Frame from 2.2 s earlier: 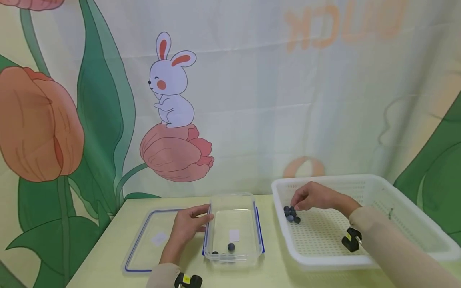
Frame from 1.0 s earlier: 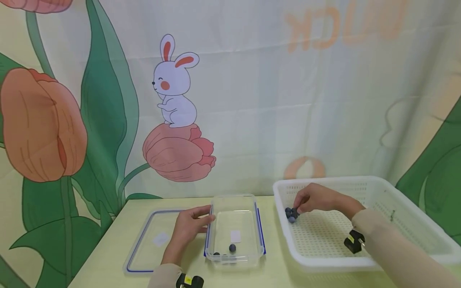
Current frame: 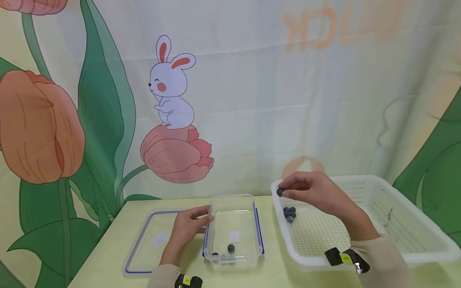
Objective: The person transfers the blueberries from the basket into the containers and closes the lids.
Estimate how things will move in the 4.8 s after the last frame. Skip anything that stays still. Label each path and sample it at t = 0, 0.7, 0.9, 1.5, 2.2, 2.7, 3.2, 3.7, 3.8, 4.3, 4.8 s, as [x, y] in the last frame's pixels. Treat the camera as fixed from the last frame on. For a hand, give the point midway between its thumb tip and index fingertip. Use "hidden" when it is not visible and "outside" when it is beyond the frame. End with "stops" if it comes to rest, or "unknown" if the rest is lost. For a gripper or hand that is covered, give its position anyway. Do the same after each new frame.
dark blueberry: [280, 192] [257, 208] [246, 221] [237, 245] [237, 264] stops
right hand: [278, 189] [256, 205] [246, 215] [236, 239] [239, 239] [249, 221] [267, 201] [278, 189] [280, 189] [286, 198] [288, 207]

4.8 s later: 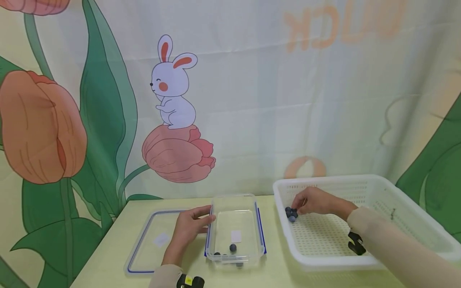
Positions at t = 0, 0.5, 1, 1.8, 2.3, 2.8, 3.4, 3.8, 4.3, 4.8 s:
dark blueberry: [295, 214] [297, 217] [298, 215] [293, 186] [282, 189] [270, 201] [254, 217] [242, 238] [244, 249] [252, 252]
right hand: [290, 207] [293, 212] [292, 211] [289, 184] [279, 188] [267, 198] [254, 214] [241, 232] [243, 242] [245, 240]

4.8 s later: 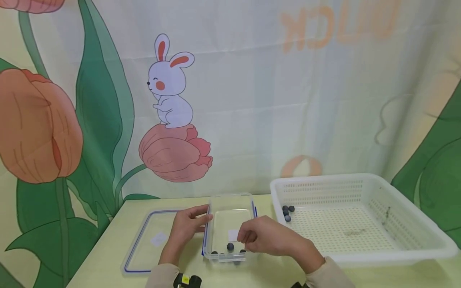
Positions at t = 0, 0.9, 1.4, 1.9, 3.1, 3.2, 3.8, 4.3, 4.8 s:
dark blueberry: [291, 208] [291, 208] [291, 208] [291, 208] [291, 207] [291, 207] [289, 200] [285, 186] [281, 188]
right hand: [242, 238] [271, 196] [278, 187] [280, 195] [287, 204] [287, 205] [283, 197] [281, 184] [276, 186]

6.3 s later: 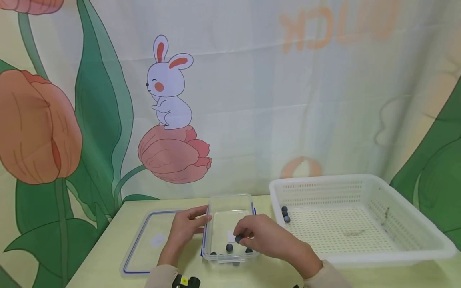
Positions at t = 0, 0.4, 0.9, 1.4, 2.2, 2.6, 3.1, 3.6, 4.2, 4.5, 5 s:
dark blueberry: [238, 238] [240, 246] hidden hidden [250, 259] stops
pale blueberry: [287, 219] [287, 219] [287, 219] [287, 219] [287, 219] [287, 219] [287, 219] [287, 219] [290, 219] [289, 205] [286, 193]
right hand: [237, 234] [239, 241] [239, 240] [240, 232] [267, 189] [273, 194] [280, 207] [284, 213] [284, 212] [283, 201] [281, 190]

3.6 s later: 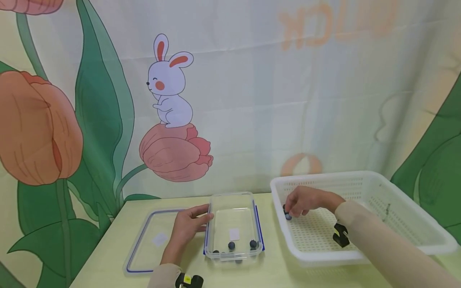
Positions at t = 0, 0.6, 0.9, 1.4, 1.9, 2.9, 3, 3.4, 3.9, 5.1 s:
pale blueberry: [288, 216] [291, 214] [290, 200] [287, 187] [283, 182] [267, 200] [263, 203] [249, 223] [246, 240] [251, 258]
right hand: [285, 208] [285, 207] [284, 196] [282, 184] [279, 181] [264, 196] [261, 199] [247, 216] [243, 233] [257, 213]

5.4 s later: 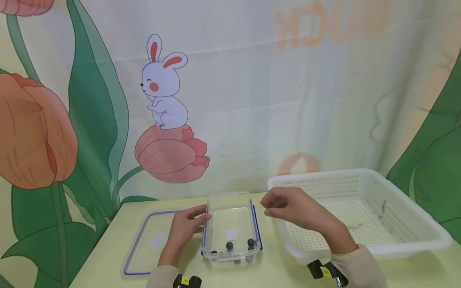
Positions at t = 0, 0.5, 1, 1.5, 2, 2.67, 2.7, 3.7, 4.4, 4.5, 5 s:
dark blueberry: [282, 206] [282, 206] [282, 206] [282, 206] [282, 206] [287, 207] [287, 207] [281, 188] [263, 202] [261, 203] [245, 217]
right hand: [261, 206] [275, 188] [282, 188] [284, 200] [283, 205] [283, 207] [284, 207] [277, 186] [261, 199] [259, 200] [244, 213]

